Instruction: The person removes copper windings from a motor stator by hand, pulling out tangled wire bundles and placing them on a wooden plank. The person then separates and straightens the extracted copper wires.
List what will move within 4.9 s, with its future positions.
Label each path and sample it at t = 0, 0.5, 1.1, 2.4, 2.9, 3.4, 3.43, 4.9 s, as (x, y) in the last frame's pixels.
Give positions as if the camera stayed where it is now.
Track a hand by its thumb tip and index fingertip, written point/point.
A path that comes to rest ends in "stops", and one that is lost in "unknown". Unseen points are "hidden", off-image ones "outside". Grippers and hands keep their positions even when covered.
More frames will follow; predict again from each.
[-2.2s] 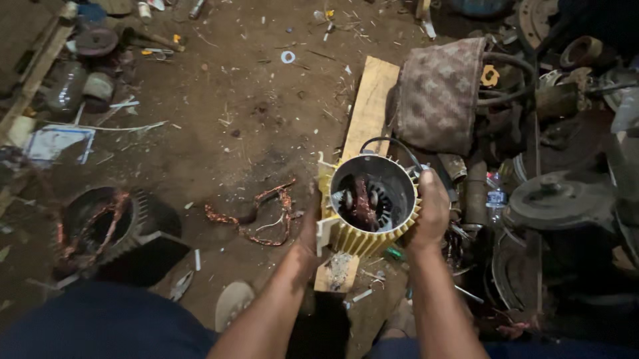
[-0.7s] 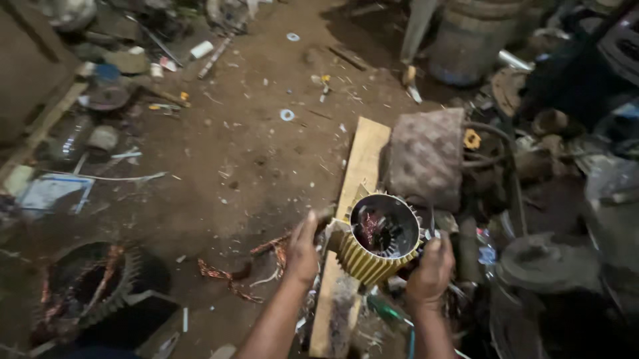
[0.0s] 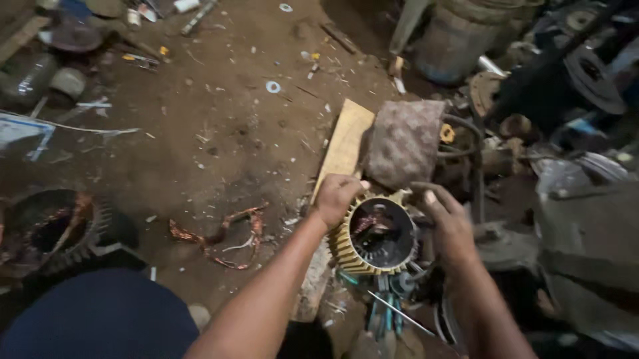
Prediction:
yellow finned motor stator housing: (375, 235) (380, 233) (359, 228) (322, 226) (306, 241) (285, 263) (286, 262) (339, 232)
dark copper winding bundle: (372, 224) (378, 222) (360, 215) (331, 226) (314, 243) (297, 260) (296, 260) (345, 232)
left hand: (376, 177)/(370, 193) (326, 216)/(362, 230) (318, 204)/(346, 216) (278, 180)/(276, 192) (266, 206)/(263, 212) (246, 270)/(246, 262) (248, 267)/(249, 259) (347, 239)/(343, 235)
right hand: (434, 192)/(417, 184) (417, 193)/(406, 199) (414, 194)/(403, 200) (371, 174)/(353, 187) (350, 217)/(337, 221) (334, 222)/(324, 230) (334, 220)/(326, 230) (411, 198)/(389, 212)

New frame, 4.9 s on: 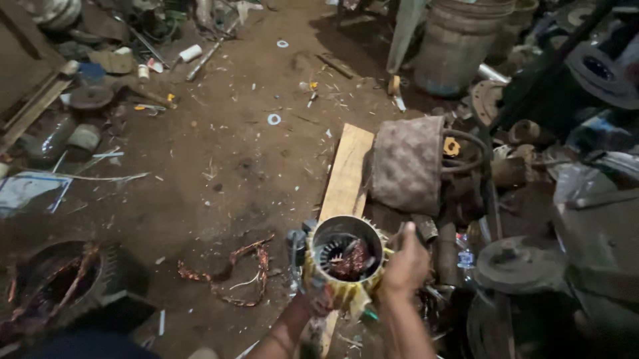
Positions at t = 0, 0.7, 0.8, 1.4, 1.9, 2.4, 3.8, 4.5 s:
yellow finned motor stator housing: (344, 261) (320, 231) (313, 232) (324, 251) (350, 281) (391, 289) (411, 260) (359, 267)
dark copper winding bundle: (351, 260) (319, 219) (313, 222) (319, 244) (342, 277) (382, 287) (398, 257) (347, 259)
left hand: (354, 268)/(351, 263) (282, 205)/(285, 210) (264, 200)/(276, 206) (290, 224)/(300, 227) (312, 237)/(323, 243) (341, 234)/(349, 240) (428, 304)/(410, 279) (350, 281)/(346, 258)
right hand: (415, 220)/(395, 237) (386, 232)/(360, 243) (389, 219)/(375, 227) (370, 223)/(369, 214) (385, 246)/(380, 240) (434, 259)/(431, 252) (448, 239)/(464, 226) (413, 247)/(415, 240)

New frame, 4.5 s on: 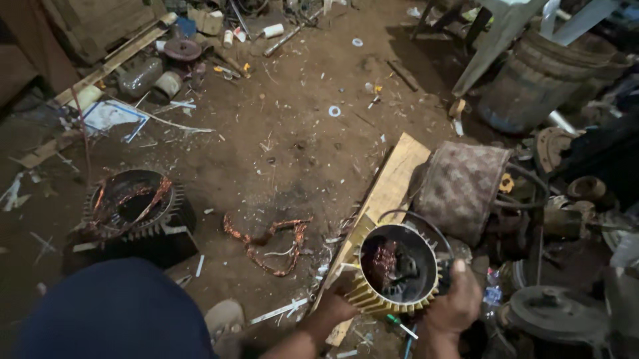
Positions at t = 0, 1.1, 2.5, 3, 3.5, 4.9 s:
yellow finned motor stator housing: (394, 269) (394, 257) (404, 249) (404, 263) (375, 253) (397, 255)
dark copper winding bundle: (384, 259) (382, 247) (397, 246) (400, 261) (372, 241) (402, 251)
left hand: (383, 280)/(382, 258) (433, 324)/(429, 326) (388, 263)/(385, 257) (357, 271)/(354, 265) (350, 193)/(343, 192) (368, 231)/(377, 206)
right hand: (454, 265)/(455, 260) (465, 243)/(454, 245) (476, 259)/(456, 253) (464, 269)/(453, 258) (452, 258)/(435, 254) (440, 219)/(431, 221)

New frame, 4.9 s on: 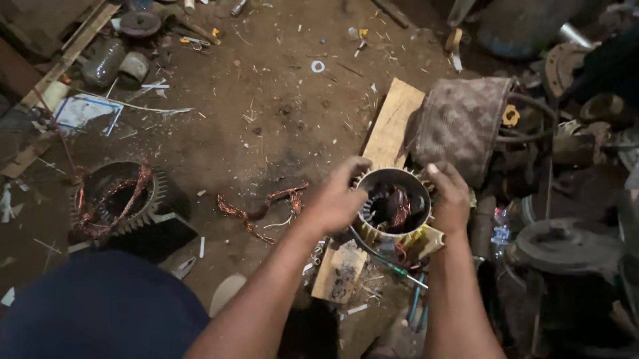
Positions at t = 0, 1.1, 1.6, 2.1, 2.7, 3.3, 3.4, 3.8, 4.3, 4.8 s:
yellow finned motor stator housing: (393, 209) (360, 202) (354, 209) (515, 58) (378, 215) (376, 176) (376, 179) (382, 203) (398, 210) (436, 216)
dark copper winding bundle: (398, 205) (365, 202) (360, 213) (370, 216) (381, 220) (375, 173) (374, 172) (376, 199) (389, 207) (434, 212)
left hand: (360, 190)/(367, 162) (331, 203)/(333, 194) (342, 194)/(351, 190) (454, 75)/(501, 49) (353, 233)/(356, 232) (344, 170)/(335, 166) (344, 162)/(342, 163) (344, 166)/(349, 161) (372, 164)/(376, 166) (382, 196)/(402, 214)
right hand: (436, 166)/(427, 170) (417, 182)/(409, 194) (417, 184)/(408, 199) outside (452, 202)/(445, 208) (416, 188)/(412, 195) (431, 188)/(418, 200) (445, 162)/(442, 161) (453, 190)/(434, 182) (503, 210)/(479, 200)

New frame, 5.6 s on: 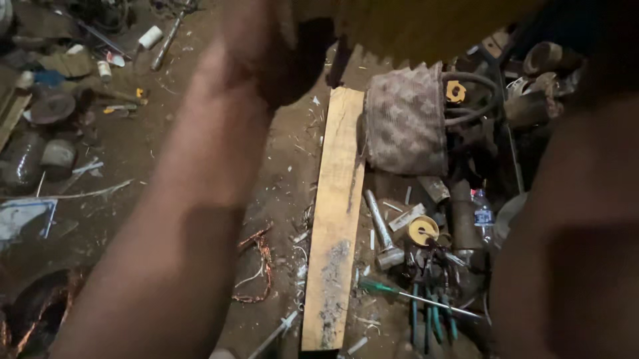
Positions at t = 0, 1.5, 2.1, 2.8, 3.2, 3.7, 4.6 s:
yellow finned motor stator housing: (429, 25) hidden (368, 223) (372, 195) (354, 223) (356, 242) outside
dark copper winding bundle: hidden hidden (364, 214) (369, 182) (350, 209) hidden hidden
left hand: (266, 5)/outside (280, 47)/(337, 43) (314, 200)/(340, 205) (305, 162)/(326, 185) (294, 205)/(306, 197) (340, 174)/(327, 185) (229, 209)/(210, 190)
right hand: outside/(571, 16) (561, 110)/(498, 90) (427, 206)/(407, 214) (451, 180)/(439, 179) (413, 204)/(403, 206) (348, 180)/(357, 190) (433, 42)/(435, 27)

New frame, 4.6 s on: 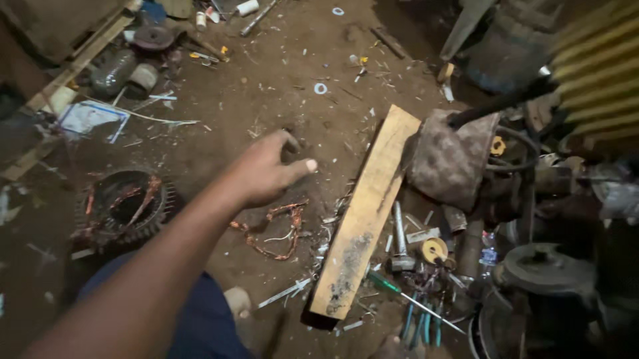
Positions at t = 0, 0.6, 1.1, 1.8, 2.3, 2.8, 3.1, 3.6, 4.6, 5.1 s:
yellow finned motor stator housing: (602, 70) (385, 195) (399, 202) (492, 146) (394, 195) (382, 201) (382, 203) (391, 219) (410, 251) (410, 251)
dark copper winding bundle: hidden hidden hidden hidden hidden (392, 188) (397, 194) (418, 196) (476, 200) (395, 230)
left hand: (312, 169)/(293, 150) (311, 170)/(288, 148) (314, 180)/(295, 162) (318, 184)/(296, 164) (312, 187)/(289, 168) (301, 193)/(281, 172) (316, 192)/(296, 176) (324, 193)/(303, 168) (373, 202)/(356, 187) (422, 214)/(417, 194)
right hand: (542, 97)/(542, 88) (412, 139)/(405, 153) (437, 143)/(433, 161) (507, 99)/(491, 110) (434, 135)/(413, 151) (396, 154)/(394, 155) (411, 156)/(421, 162) unknown

